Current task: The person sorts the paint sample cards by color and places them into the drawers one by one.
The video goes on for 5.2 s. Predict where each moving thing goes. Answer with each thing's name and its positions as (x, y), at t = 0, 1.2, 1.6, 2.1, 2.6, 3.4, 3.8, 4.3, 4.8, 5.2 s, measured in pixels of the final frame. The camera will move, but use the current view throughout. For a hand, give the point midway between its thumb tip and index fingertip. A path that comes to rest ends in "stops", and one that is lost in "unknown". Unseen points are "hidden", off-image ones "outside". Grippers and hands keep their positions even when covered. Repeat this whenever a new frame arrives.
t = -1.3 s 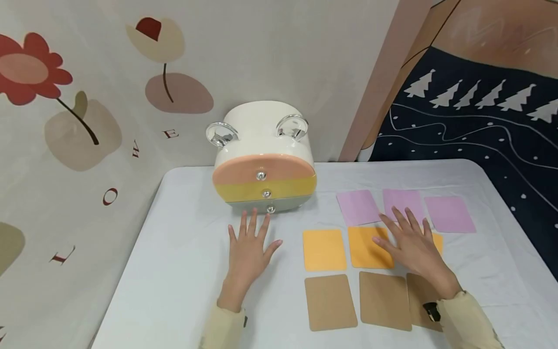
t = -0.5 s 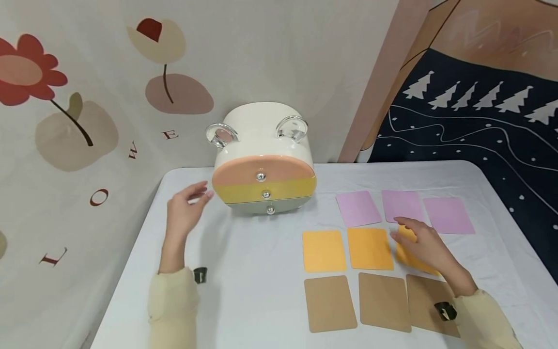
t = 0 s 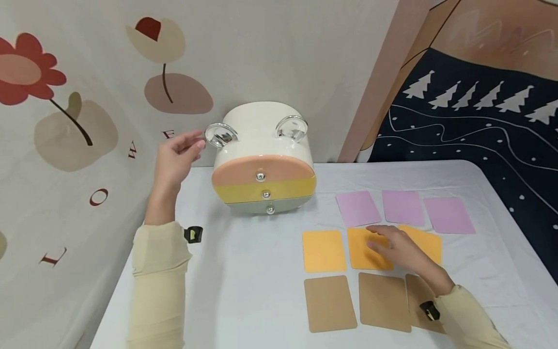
peach drawer with silver knob: (263, 172) (263, 172) (263, 172) (262, 172) (261, 175) (261, 197) stops
right hand: (360, 238) (281, 202) (266, 191) (258, 184) (262, 189) (264, 245) (266, 253) (316, 244) (338, 253) (336, 285)

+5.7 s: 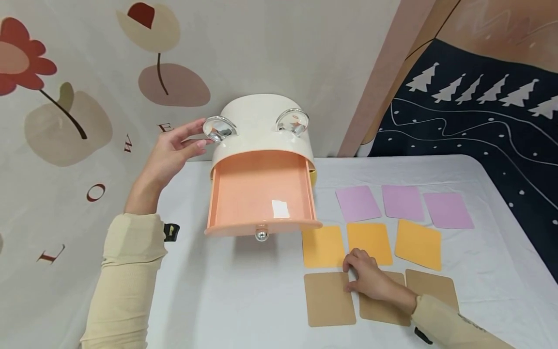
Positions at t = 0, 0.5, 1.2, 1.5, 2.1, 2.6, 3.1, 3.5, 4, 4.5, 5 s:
brown paint sample card: (330, 299) (349, 277) (363, 186) (332, 172) (279, 194) (278, 200) stops
brown paint sample card: (382, 305) (382, 305) (382, 305) (382, 305) (382, 305) (382, 305) (382, 305) (382, 305) (382, 305) (384, 297) (386, 293)
right hand: (338, 283) (357, 250) (379, 161) (349, 145) (289, 167) (304, 171) (346, 201) (375, 241) (391, 278) (390, 283) (393, 271)

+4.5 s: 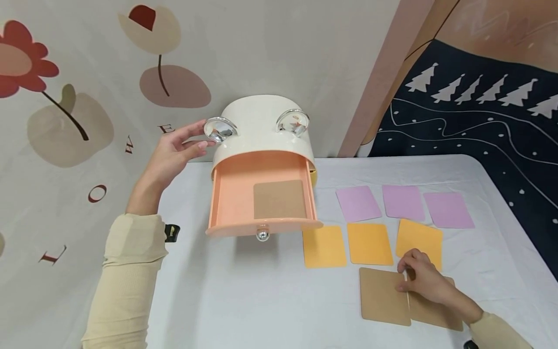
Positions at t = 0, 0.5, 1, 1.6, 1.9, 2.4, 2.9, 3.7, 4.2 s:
brown paint sample card: (385, 296) (386, 292) (383, 252) (362, 177) (328, 171) (286, 185) (268, 195) stops
right hand: (390, 283) (393, 270) (398, 227) (379, 150) (345, 141) (297, 156) (281, 170) (315, 167) (356, 187)

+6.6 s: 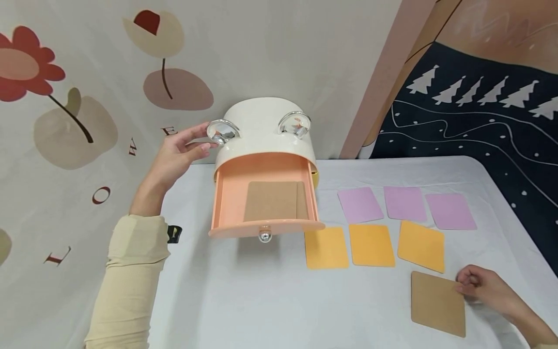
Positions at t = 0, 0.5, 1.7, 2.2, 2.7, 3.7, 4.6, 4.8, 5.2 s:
peach drawer with silver knob: (265, 196) (265, 196) (265, 196) (265, 196) (265, 196) (265, 196) (262, 192) (261, 188) (264, 176)
brown paint sample card: (438, 303) (432, 280) (331, 172) (283, 185) (280, 198) (277, 193) (277, 193) (277, 193) hidden
right hand: (451, 285) (449, 257) (350, 145) (298, 156) (297, 175) (310, 221) (267, 249) (265, 234) (267, 193)

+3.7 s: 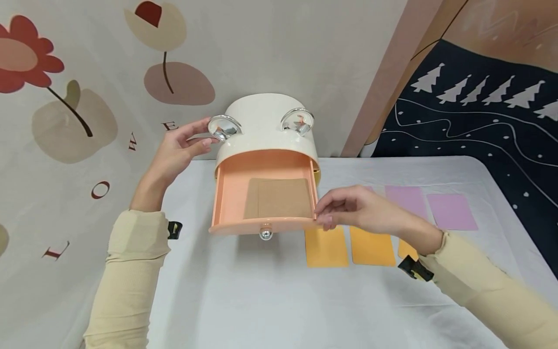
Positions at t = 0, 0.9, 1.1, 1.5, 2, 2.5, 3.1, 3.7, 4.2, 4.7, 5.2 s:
peach drawer with silver knob: (266, 194) (264, 190) (263, 185) (265, 174) (267, 164) stops
yellow drawer with silver knob: hidden hidden hidden (266, 189) (266, 189) (266, 187) (267, 189) (266, 201) (267, 210) stops
right hand: (313, 220) (268, 247) (266, 232) (269, 191) (271, 185) (266, 196) (268, 202) (269, 232) (272, 253) (297, 260) (337, 234)

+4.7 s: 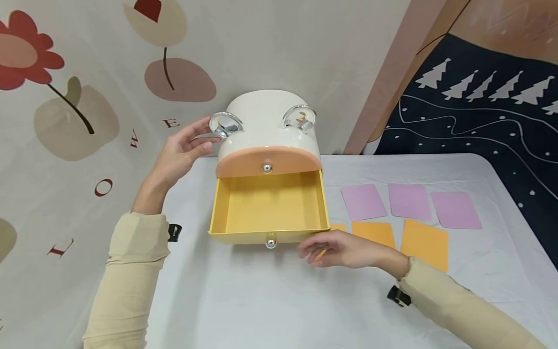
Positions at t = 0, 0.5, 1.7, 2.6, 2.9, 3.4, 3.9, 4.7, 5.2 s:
orange paint sample card: (331, 242) (331, 242) (330, 247) (355, 182) (315, 191) (294, 204) (284, 209) stops
right hand: (299, 258) (340, 232) (343, 228) (372, 158) (330, 164) (306, 178) (326, 178) (372, 219) (377, 233)

